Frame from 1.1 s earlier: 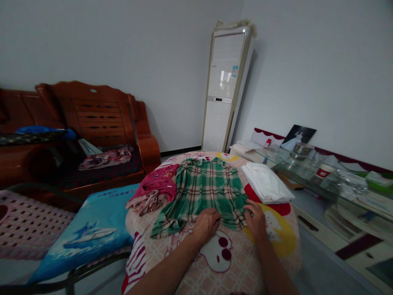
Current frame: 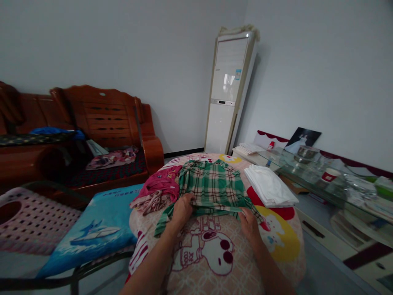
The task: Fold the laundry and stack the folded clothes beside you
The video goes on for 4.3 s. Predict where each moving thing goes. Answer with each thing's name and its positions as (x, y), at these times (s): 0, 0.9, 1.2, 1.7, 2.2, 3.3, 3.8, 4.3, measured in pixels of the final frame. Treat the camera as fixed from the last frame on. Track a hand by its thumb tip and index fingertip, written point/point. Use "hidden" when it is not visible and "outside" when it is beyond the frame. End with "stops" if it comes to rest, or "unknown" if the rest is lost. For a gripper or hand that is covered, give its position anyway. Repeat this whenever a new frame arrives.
green plaid shirt: (212, 190) (211, 190) (212, 191) (212, 191) (211, 191) (211, 192) (211, 192) (209, 198)
left hand: (187, 207)/(195, 199) (187, 208)/(190, 206) (186, 212)/(189, 211) (181, 218)/(187, 223) (184, 225)/(187, 224) (173, 225)/(184, 216) (173, 214)/(180, 213) (170, 210)/(175, 214)
right hand: (240, 211)/(236, 210) (248, 208)/(245, 210) (248, 208)/(246, 208) (248, 208)/(245, 209) (248, 208)/(246, 211) (245, 216)/(240, 210) (246, 215)/(241, 211) (241, 218)/(242, 227)

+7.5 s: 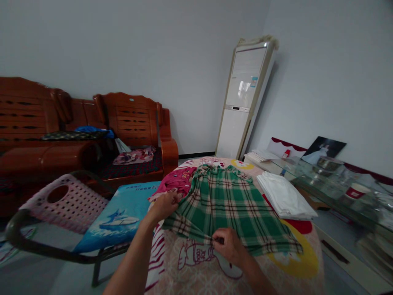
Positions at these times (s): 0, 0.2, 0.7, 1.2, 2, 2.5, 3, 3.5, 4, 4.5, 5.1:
left hand: (174, 205)/(177, 203) (176, 199)/(176, 198) (186, 195)/(181, 180) (173, 185)/(171, 174) (196, 182)/(199, 178) (190, 181)/(191, 179) (181, 200)/(184, 200) (180, 204)/(182, 204) (173, 205)/(173, 206) (191, 201)/(196, 197) (191, 204)/(192, 196)
right hand: (215, 244)/(212, 248) (214, 236)/(214, 243) (227, 223)/(224, 226) (227, 223)/(224, 225) (227, 223)/(224, 226) (227, 223)/(224, 226) (228, 223)/(224, 226) (227, 223)/(223, 225) (211, 247)/(208, 232) (219, 226)/(215, 216) (260, 206)/(258, 201)

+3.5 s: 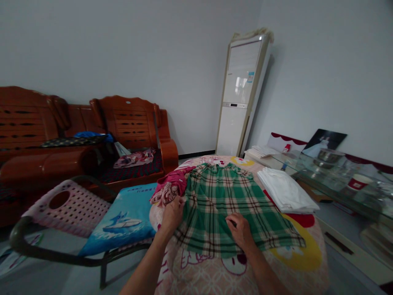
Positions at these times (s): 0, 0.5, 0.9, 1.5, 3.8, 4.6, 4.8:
green plaid shirt: (224, 206) (222, 206) (222, 205) (222, 207) (216, 202) stops
left hand: (181, 204)/(183, 203) (174, 205)/(174, 206) (192, 200)/(197, 196) (192, 203)/(193, 195) (235, 212)/(239, 202) stops
right hand: (229, 220)/(225, 222) (214, 244)/(210, 229) (221, 223)/(217, 213) (261, 202)/(260, 197) (251, 172)/(250, 174) (250, 183)/(248, 180) (249, 194)/(252, 188)

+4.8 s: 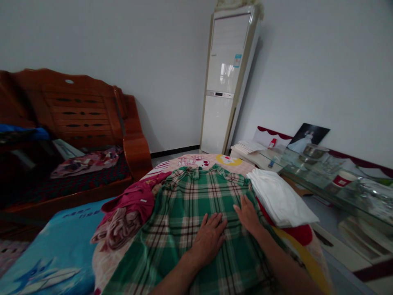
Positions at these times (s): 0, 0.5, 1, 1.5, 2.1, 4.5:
left hand: (225, 237)/(229, 222) (224, 235)/(228, 221) (223, 233)/(227, 220) (222, 234)/(226, 221) (220, 241)/(225, 225) (243, 290)/(250, 264)
right hand: (238, 203)/(241, 196) (276, 228)/(271, 225) (276, 230)/(277, 235) (284, 234)/(285, 236) (283, 238)/(285, 244) (239, 186)/(237, 182)

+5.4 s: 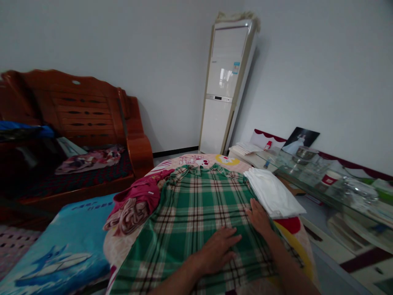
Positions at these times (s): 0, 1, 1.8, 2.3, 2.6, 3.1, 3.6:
green plaid shirt: (203, 219) (210, 218) (208, 218) (207, 219) (208, 218) (208, 219) (220, 218)
left hand: (235, 258)/(242, 238) (191, 211)/(191, 201) (181, 215)/(181, 203) (151, 213)/(152, 206) (146, 225)/(146, 219) (143, 229)/(142, 230) (191, 241)/(196, 226)
right hand: (245, 209)/(249, 200) (233, 225)/(235, 212) stops

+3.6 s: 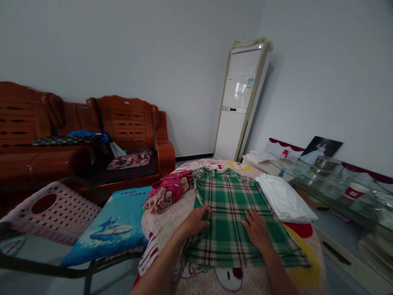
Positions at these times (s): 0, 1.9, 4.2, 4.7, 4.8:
left hand: (206, 225)/(210, 214) (212, 177)/(213, 179) (219, 208)/(219, 198) stops
right hand: (243, 222)/(245, 212) (228, 237)/(222, 236) unknown

